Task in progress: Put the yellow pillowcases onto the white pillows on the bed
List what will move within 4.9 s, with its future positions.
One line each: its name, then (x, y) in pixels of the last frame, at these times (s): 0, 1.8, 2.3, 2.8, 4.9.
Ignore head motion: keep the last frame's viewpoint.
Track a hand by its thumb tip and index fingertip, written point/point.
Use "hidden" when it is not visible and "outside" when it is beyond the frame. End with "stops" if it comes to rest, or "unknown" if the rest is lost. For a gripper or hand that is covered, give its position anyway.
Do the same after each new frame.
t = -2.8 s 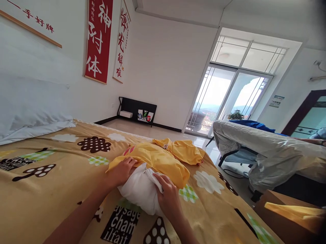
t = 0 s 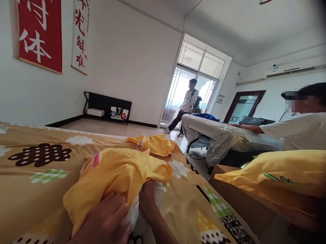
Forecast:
yellow rabbit-print pillowcase: (116, 178) (114, 178) (115, 169) (113, 169) (122, 194)
white pillow: (133, 210) (129, 210) (112, 202) (106, 210) hidden
left hand: (123, 215)/(124, 221) (127, 214)/(125, 228) (98, 173)/(93, 183) (96, 176)/(100, 174) outside
right hand: (136, 182)/(130, 180) (113, 208)/(108, 213) (107, 215)/(99, 194) (128, 205)/(123, 190) unknown

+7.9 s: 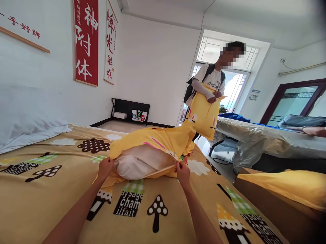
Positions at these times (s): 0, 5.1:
yellow rabbit-print pillowcase: (148, 146) (125, 217)
white pillow: (143, 163) (128, 188)
left hand: (114, 157)/(113, 163) (88, 186)/(99, 175)
right hand: (177, 159)/(176, 167) (183, 197)/(177, 181)

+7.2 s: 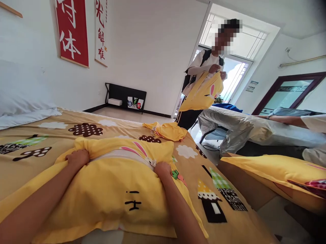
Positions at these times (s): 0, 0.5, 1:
yellow rabbit-print pillowcase: (120, 186) (115, 188) (127, 186)
white pillow: (122, 160) (121, 152) (121, 152)
right hand: (158, 168)/(158, 167) (155, 153)/(157, 143) (169, 151)/(167, 147)

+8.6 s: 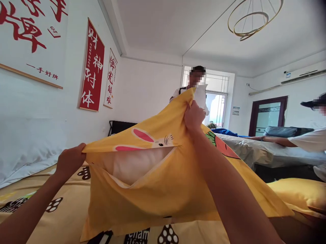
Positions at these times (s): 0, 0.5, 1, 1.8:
yellow rabbit-print pillowcase: (158, 173) (125, 220) (118, 233) (125, 239)
white pillow: (135, 166) (115, 208) (121, 195) (126, 205)
left hand: (83, 152)/(83, 154) (67, 193)/(71, 193) (87, 204)/(85, 203) (134, 231)/outside
right hand: (191, 106)/(189, 106) (168, 154)/(168, 150) (194, 230)/(194, 235) (163, 235)/(154, 202)

